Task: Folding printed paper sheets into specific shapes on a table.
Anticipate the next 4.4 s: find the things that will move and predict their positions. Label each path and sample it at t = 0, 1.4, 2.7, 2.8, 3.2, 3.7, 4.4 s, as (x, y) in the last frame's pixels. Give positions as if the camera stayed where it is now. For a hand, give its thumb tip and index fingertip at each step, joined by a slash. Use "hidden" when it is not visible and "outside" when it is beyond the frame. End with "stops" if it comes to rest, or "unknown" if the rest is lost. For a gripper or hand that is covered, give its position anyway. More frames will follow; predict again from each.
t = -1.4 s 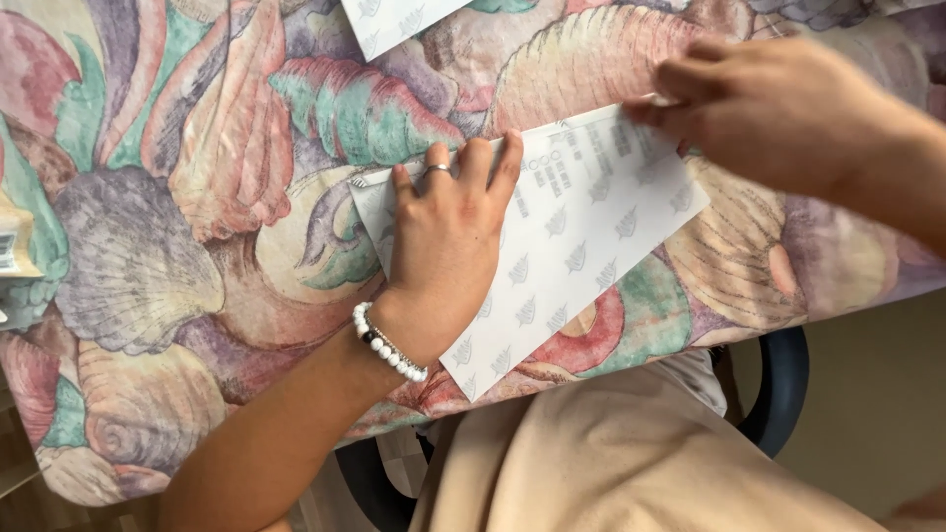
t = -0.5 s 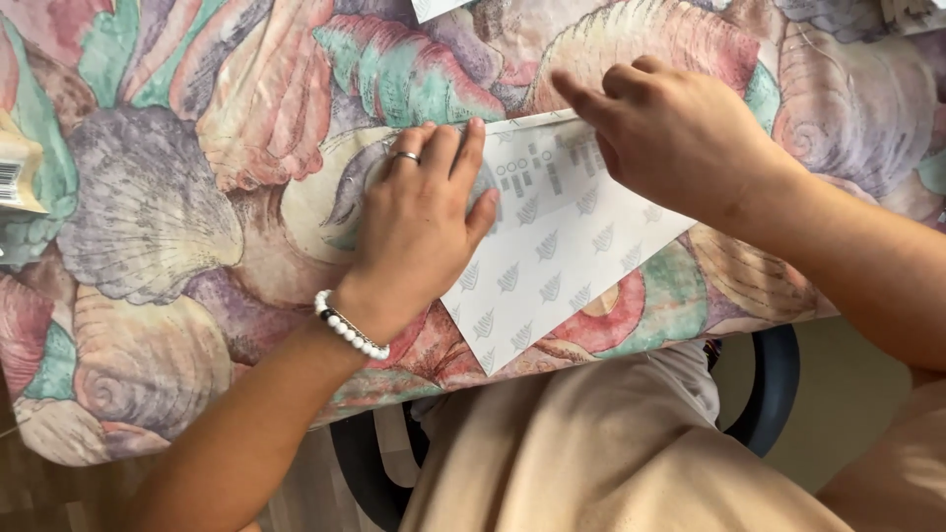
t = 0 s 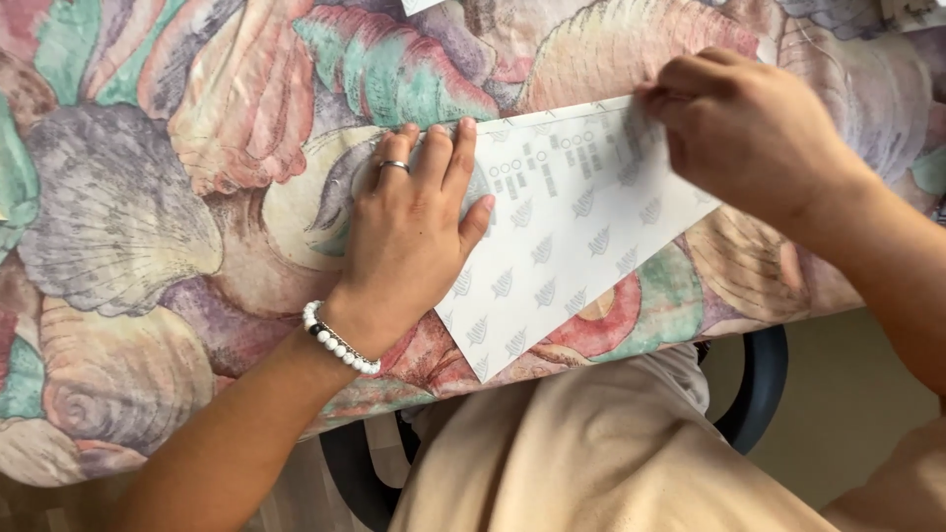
white printed paper sheet: (538, 225) (542, 232) (574, 234) (566, 227) (563, 218) (702, 93) (719, 148)
left hand: (492, 200)/(467, 123) (493, 201)/(478, 125) (631, 156)/(655, 89) (624, 150)/(622, 99) (625, 141)/(608, 107) outside (248, 298)/(192, 55)
right hand: (668, 106)/(641, 117) (525, 148)/(515, 120) (874, 135)/(844, 97) (875, 154)/(852, 119) (825, 146)/(824, 108) (762, 102)/(766, 41) (781, 102)/(757, 67)

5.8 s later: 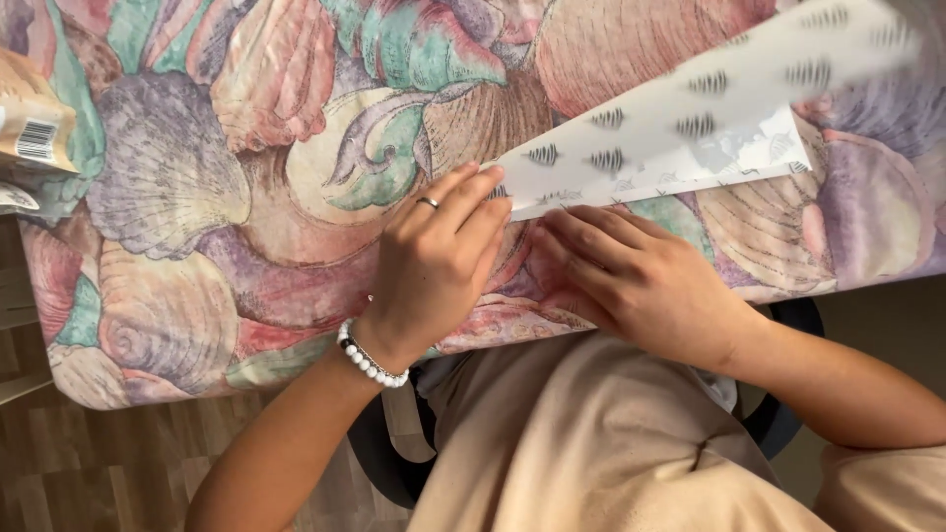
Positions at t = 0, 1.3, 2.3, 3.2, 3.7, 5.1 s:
white printed paper sheet: (687, 126) (658, 131) (659, 141) (618, 146) (635, 136) (653, 127)
left hand: (499, 211)/(506, 203) (490, 210)/(495, 208) (490, 215)/(504, 199) (480, 220)/(490, 218) (484, 220)/(531, 200) (518, 209)/(538, 191)
right hand: (543, 300)/(535, 232) (601, 207)/(585, 194) (677, 193)/(666, 185) (613, 152)/(610, 111) (644, 166)/(641, 162) (629, 197)/(585, 138)

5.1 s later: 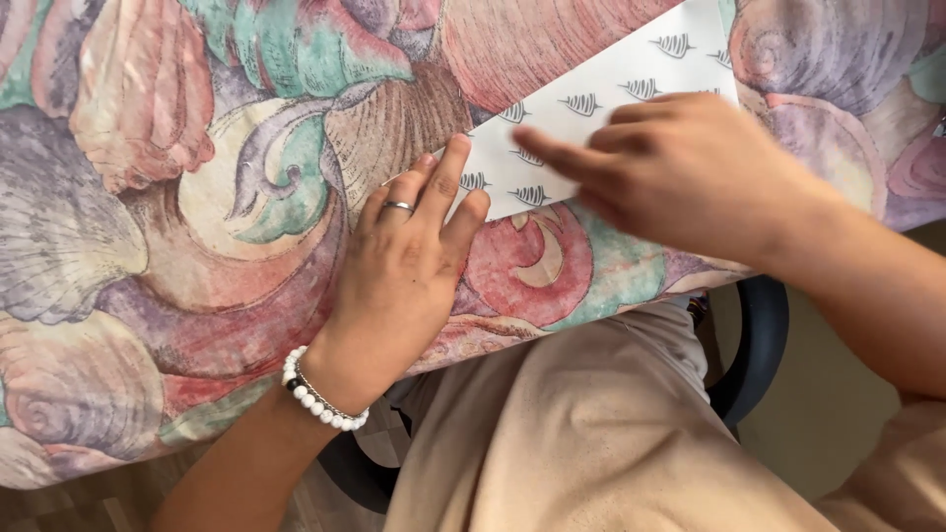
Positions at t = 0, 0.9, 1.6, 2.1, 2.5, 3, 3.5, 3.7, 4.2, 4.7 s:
white printed paper sheet: (591, 118) (599, 125) (584, 127) (601, 133) (596, 130) (580, 127) (604, 130) (599, 110) outside outside
left hand: (456, 224)/(475, 200) (423, 239)/(537, 194) (433, 237)/(526, 197) (433, 236)/(540, 189) (436, 240)/(547, 196) (454, 234)/(483, 181) (468, 197)/(474, 192) (552, 121)/(535, 74) outside outside
right hand: (575, 196)/(519, 137) (641, 186)/(624, 177) (627, 178)/(599, 122) (694, 39)/(696, 4) (650, 187)/(640, 171) (543, 184)/(520, 97) (724, 7)/(756, 56) (821, 24)/outside outside outside

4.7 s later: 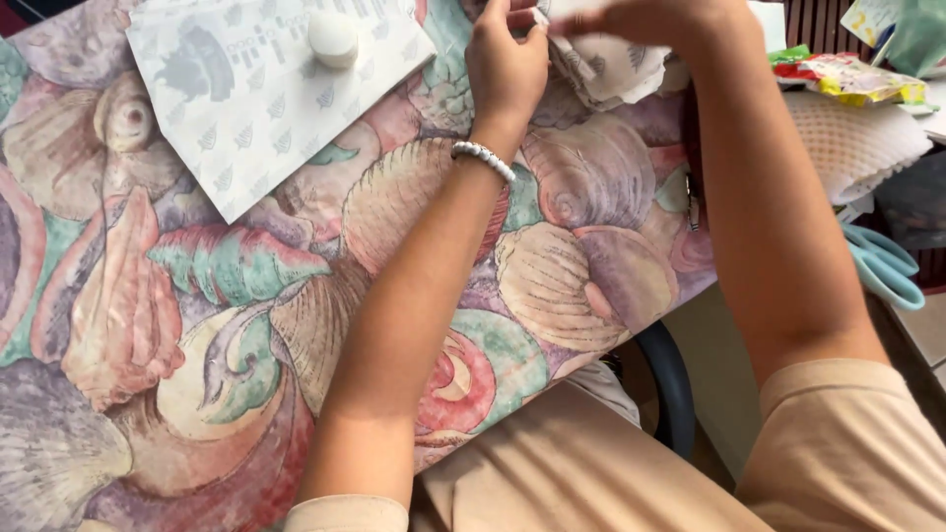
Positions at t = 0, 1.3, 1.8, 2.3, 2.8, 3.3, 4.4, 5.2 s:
white printed paper sheet: (591, 37) (591, 20) (602, 18) (600, 23) (557, 8) stops
right hand: (561, 44)/(613, 12) (554, 87)/outside (603, 89)/(598, 35) (576, 78)/outside (559, 86)/outside (276, 187)/(280, 184) (231, 138)/(225, 125) (262, 145)/(216, 43)

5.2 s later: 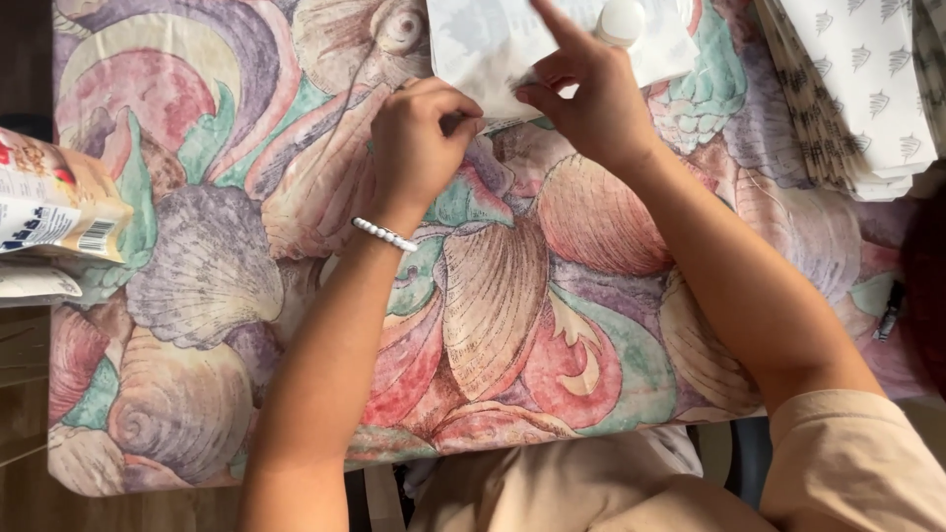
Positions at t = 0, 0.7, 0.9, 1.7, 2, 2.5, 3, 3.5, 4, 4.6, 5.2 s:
white printed paper sheet: (525, 52) (499, 72) (489, 97) (317, 207) (384, 193) (475, 136) (463, 137) (457, 137) (451, 140) stops
left hand: (480, 114)/(481, 114) (349, 31)/(394, 38) (406, 71)/(396, 63) (228, 209)/(236, 165) (265, 176)/(257, 141) (381, 178)/(357, 142) (351, 168)/(348, 191) (344, 181)/(342, 209) (342, 183)/(331, 186) (338, 181)/(343, 186) (340, 186)/(344, 177)
right hand: (515, 96)/outside (451, 152)/(442, 127) (510, 73)/(522, 47) (536, 210)/(465, 104) (531, 203)/(522, 97) (591, 173)/(628, 73) (595, 158)/(653, 62) (598, 152)/(663, 58) (589, 157)/(646, 70) (527, 117)/(544, 74) (510, 71)/(515, 74)

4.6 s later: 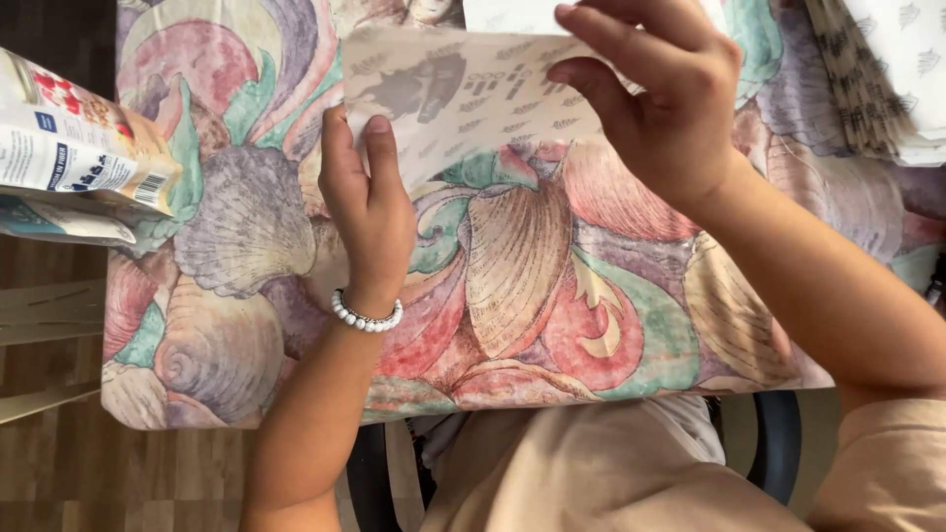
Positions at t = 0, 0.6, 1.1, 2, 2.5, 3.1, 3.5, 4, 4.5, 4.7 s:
white printed paper sheet: (480, 100) (471, 101) (499, 172) (557, 270) (549, 276) (548, 276) (557, 280) (564, 278) (559, 277) (566, 276)
left hand: (376, 123)/(380, 132) (377, 127)/(381, 124) (392, 197)/(392, 215) (450, 181)/(450, 191) (454, 187)/(458, 193) (419, 196)/(421, 199) (459, 219)/(489, 186) (455, 226)/(487, 188) (466, 233)/(500, 192) (483, 227)/(511, 188)
right hand: (558, 59)/(576, 13) (544, 17)/(548, 20) (570, 50)/(572, 74) (550, 183)/(555, 186) (548, 188)/(534, 194) (550, 199)/(530, 198) (549, 198)/(528, 193) (595, 197)/(573, 195) (600, 198)/(559, 196) (630, 195)/(589, 186)

